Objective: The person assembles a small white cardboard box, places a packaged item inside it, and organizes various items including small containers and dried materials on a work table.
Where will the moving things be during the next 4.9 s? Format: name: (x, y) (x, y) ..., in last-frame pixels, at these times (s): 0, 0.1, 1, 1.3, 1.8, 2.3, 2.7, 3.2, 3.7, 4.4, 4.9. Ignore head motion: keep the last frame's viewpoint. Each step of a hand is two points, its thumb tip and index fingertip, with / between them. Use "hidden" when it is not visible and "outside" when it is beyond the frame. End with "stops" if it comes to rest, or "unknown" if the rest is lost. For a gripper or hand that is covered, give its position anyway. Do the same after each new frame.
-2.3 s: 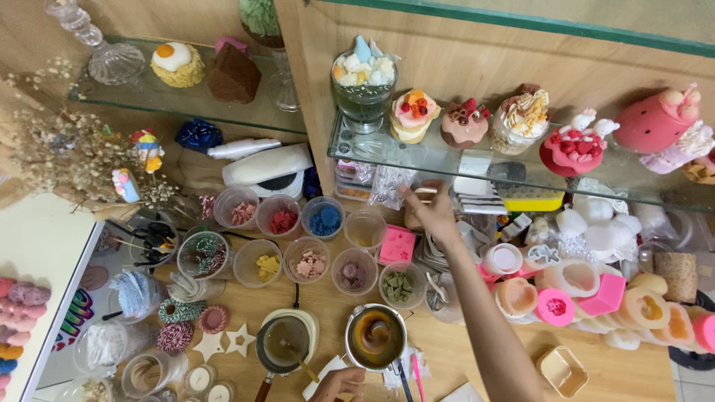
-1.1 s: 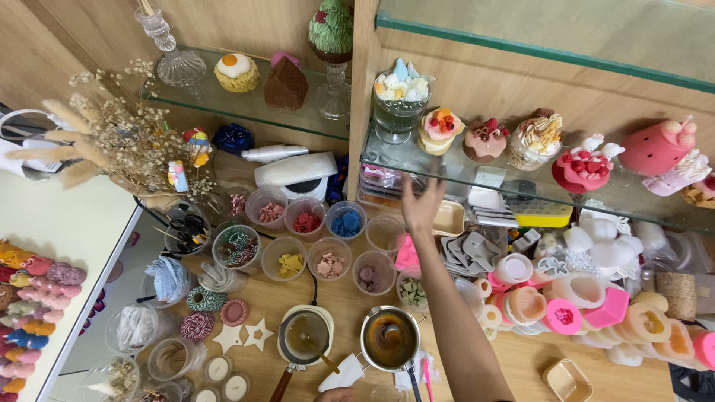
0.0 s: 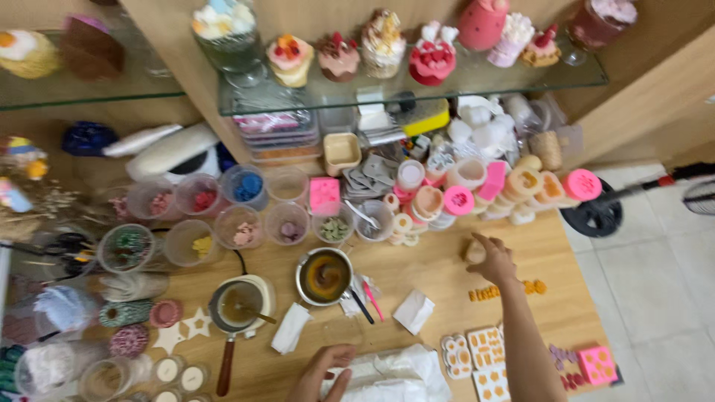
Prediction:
beige square paper container: (476, 251) (475, 252) (341, 142) (342, 143) (347, 182) hidden hidden hidden hidden hidden hidden
left hand: (348, 372)/(350, 345) (344, 374)/(345, 351) (303, 378)/(297, 356) (297, 387)/(290, 367) outside outside outside outside outside outside outside
right hand: (468, 273)/(475, 232) (470, 267)/(481, 229) (345, 163)/(338, 132) (345, 155)/(342, 141) (342, 164)/(354, 146) outside outside outside outside outside outside

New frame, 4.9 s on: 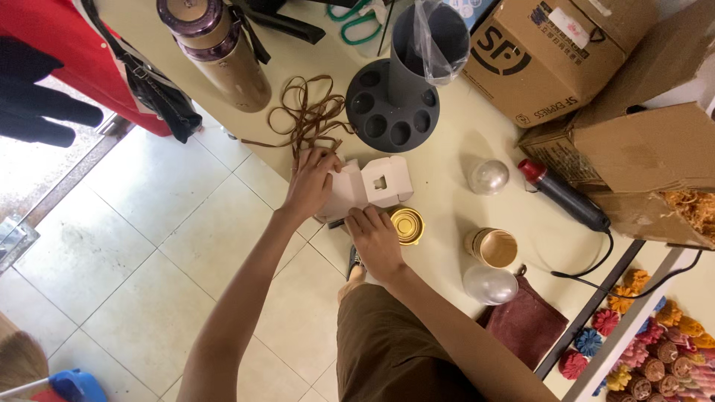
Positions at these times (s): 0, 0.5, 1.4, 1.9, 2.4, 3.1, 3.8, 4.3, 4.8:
unfolded white cardboard box: (363, 188) (366, 187) (360, 189) (354, 194) (380, 210) (518, 321) outside outside outside
left hand: (328, 176)/(336, 169) (335, 175)/(341, 154) (336, 160)/(342, 149) (338, 160)/(336, 152) (352, 186)/(351, 184) (528, 335)/(517, 305) outside outside outside
right hand: (357, 231)/(350, 218) (358, 230)/(344, 204) (353, 236)/(349, 203) (356, 233)/(350, 226) (389, 247)/(419, 229) (581, 397)/(561, 375) outside outside outside

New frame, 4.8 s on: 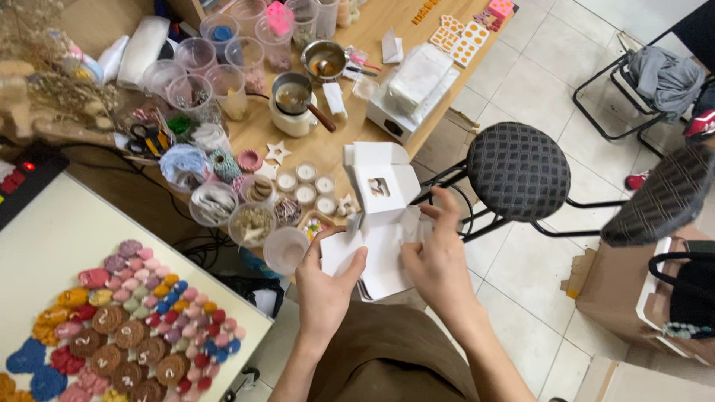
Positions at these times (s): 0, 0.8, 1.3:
unfolded white cardboard box: (377, 226) (400, 91) outside
left hand: (362, 252)/(348, 233) (389, 127)/(370, 119) (422, 23)/(392, 28)
right hand: (416, 242)/(440, 189) (430, 85)/(422, 68) outside

